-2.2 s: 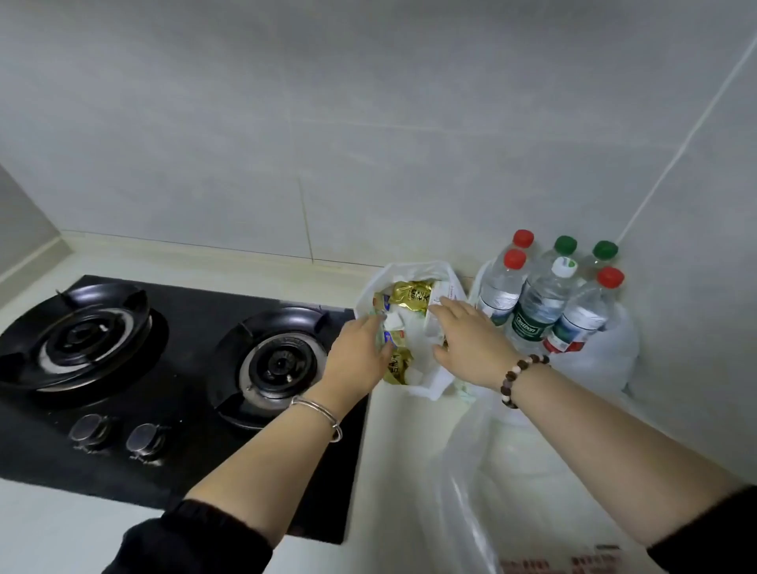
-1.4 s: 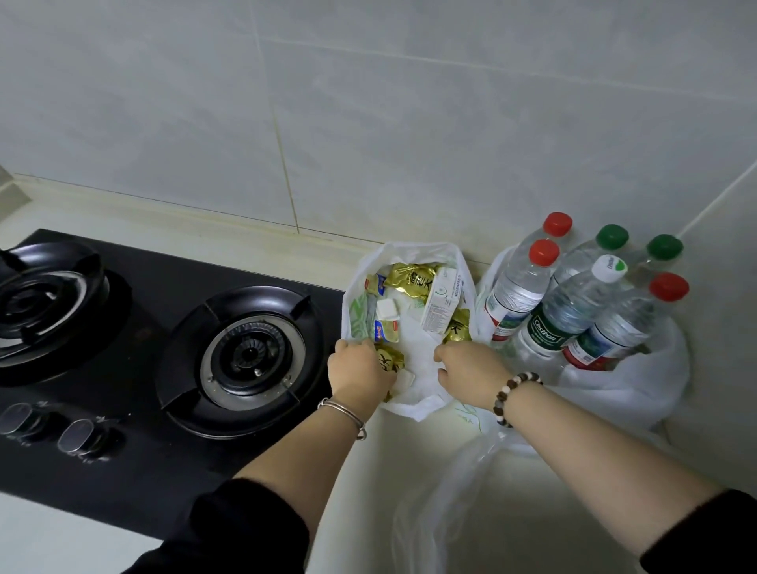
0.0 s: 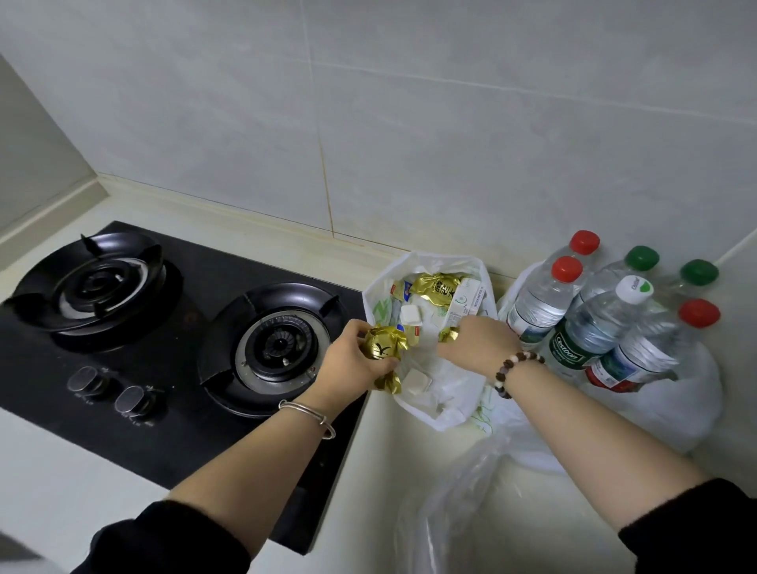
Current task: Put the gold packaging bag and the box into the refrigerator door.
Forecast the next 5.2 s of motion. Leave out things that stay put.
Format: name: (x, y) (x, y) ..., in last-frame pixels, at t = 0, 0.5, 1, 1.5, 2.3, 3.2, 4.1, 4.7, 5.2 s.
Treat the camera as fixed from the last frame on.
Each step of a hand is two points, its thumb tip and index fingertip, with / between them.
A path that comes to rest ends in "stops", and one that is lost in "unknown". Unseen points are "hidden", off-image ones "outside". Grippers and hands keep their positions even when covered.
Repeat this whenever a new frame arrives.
gold foil packet: (383, 350) (272, 379) hidden hidden hidden hidden hidden hidden hidden
gold foil packet: (450, 335) (344, 326) outside hidden hidden hidden hidden hidden hidden
left hand: (398, 362)/(376, 336) (291, 382)/(263, 349) unknown
right hand: (440, 341)/(465, 350) (342, 299)/(334, 330) outside unknown

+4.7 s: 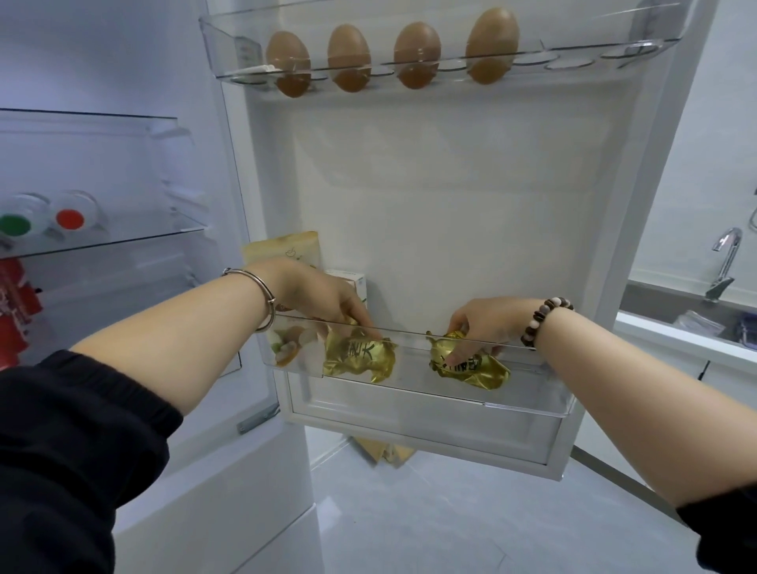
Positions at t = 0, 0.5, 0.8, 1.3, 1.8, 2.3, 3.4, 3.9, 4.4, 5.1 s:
gold foil packet: (358, 356) (328, 350) (326, 353) (313, 346) (335, 346) (335, 346) hidden hidden hidden hidden
gold foil packet: (468, 362) (441, 368) (398, 370) (387, 371) (394, 363) (394, 363) hidden hidden hidden hidden
left hand: (343, 335)/(379, 345) (316, 320)/(345, 335) (340, 343)/(346, 335) (341, 328)/(339, 323) (421, 270)/(416, 275) outside unknown
right hand: (443, 364)/(449, 343) (426, 359)/(424, 354) (378, 352)/(379, 345) (365, 355)/(364, 347) (457, 280)/(450, 279) outside unknown

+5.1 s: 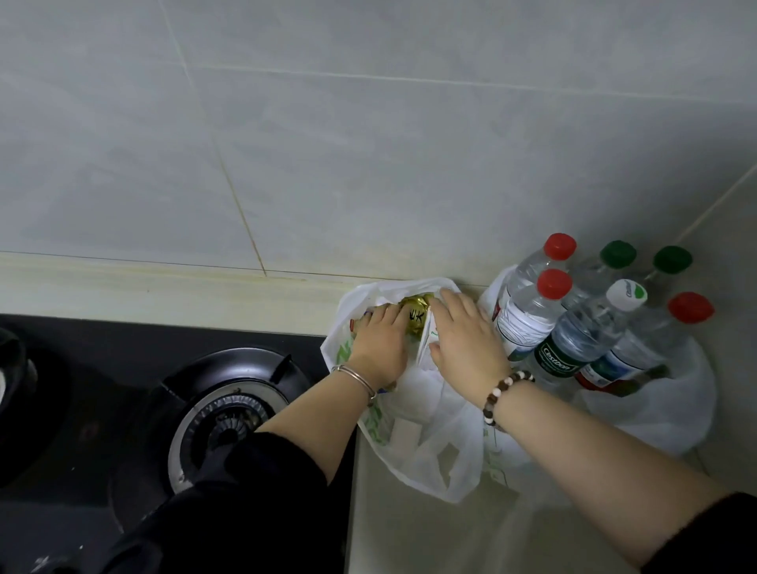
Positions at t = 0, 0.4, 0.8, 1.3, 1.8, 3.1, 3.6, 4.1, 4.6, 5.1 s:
gold foil packet: (415, 312) (415, 312) (415, 312) (409, 320) (402, 322) (377, 362) (297, 480) hidden hidden hidden
small milk carton: (431, 336) (432, 334) (433, 337) (432, 338) (432, 341) (429, 338) (363, 394) hidden hidden hidden
left hand: (399, 345)/(409, 304) (402, 332)/(405, 291) (397, 336)/(405, 305) (386, 359)/(392, 351) (398, 346)/(378, 315) (352, 357)/(355, 375) (246, 458)/(261, 484) unknown
right hand: (437, 337)/(432, 300) (449, 333)/(431, 300) (443, 334)/(433, 303) (449, 335)/(437, 304) (448, 340)/(437, 306) (441, 350)/(425, 303) (356, 441)/(354, 360) unknown

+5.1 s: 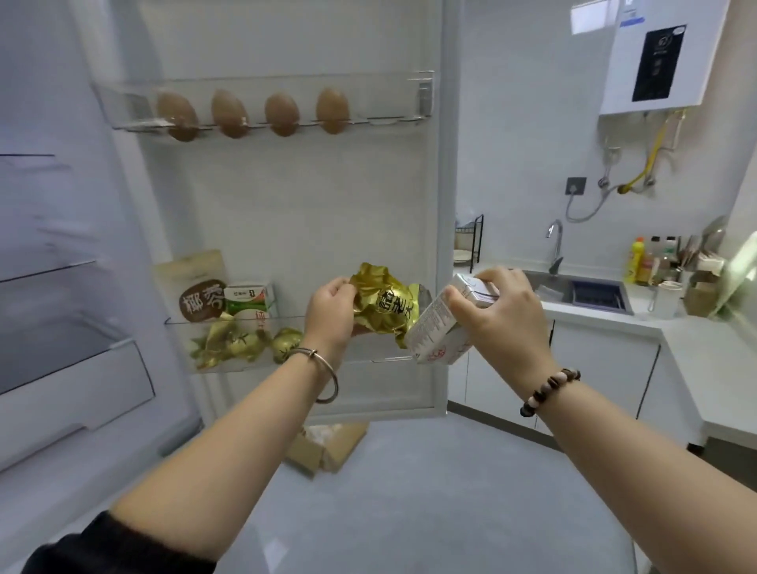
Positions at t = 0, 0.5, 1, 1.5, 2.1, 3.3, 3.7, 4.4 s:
gold foil packet: (384, 303) (279, 261) (256, 267) (235, 255) (243, 256) (348, 314) (346, 332) (341, 337)
small milk carton: (450, 321) (381, 281) (347, 313) (334, 312) (316, 314) (326, 302) stops
left hand: (351, 286)/(367, 294) (250, 253)/(259, 262) (236, 251)/(240, 265) (214, 253)/(224, 257) (225, 259)/(231, 250) (293, 292)/(308, 269) stops
right hand: (448, 287)/(469, 283) (356, 238)/(384, 246) (299, 296)/(330, 285) (310, 293)/(314, 276) (294, 288)/(294, 275) (347, 329)/(370, 313) (327, 316)/(364, 330) (339, 324)/(349, 328)

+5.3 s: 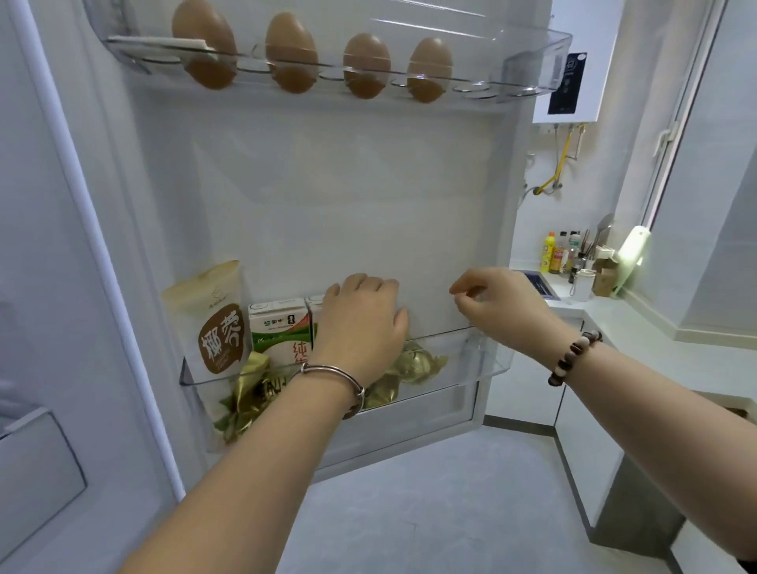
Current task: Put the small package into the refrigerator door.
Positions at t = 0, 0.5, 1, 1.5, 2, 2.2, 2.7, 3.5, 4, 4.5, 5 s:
left hand: (401, 303)/(391, 292) (707, 317)/(710, 254) outside outside outside outside unknown
right hand: (458, 293)/(447, 293) outside outside outside unknown

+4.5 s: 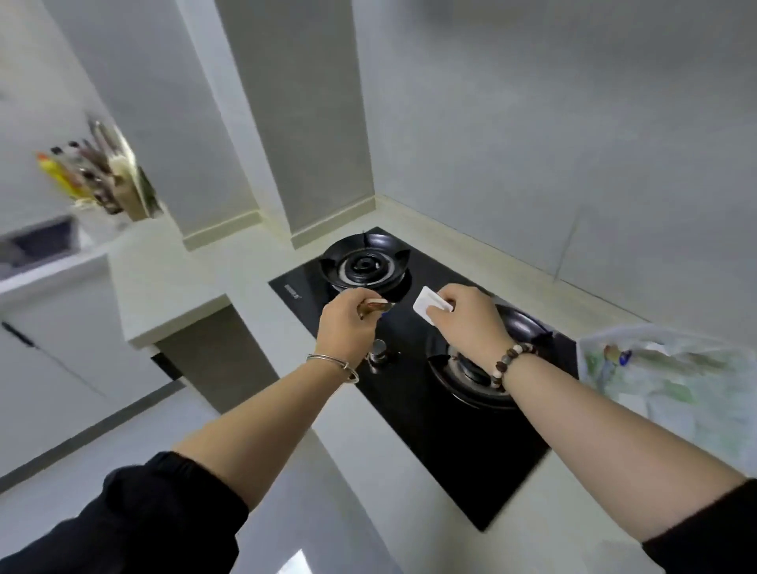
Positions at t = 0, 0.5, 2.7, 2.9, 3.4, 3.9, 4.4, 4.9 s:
small butter portion pack: (377, 305) outside hidden hidden hidden hidden hidden hidden
small butter portion pack: (431, 304) outside hidden hidden hidden hidden hidden hidden
left hand: (374, 311)/(381, 302) outside unknown
right hand: (433, 307)/(436, 316) outside unknown

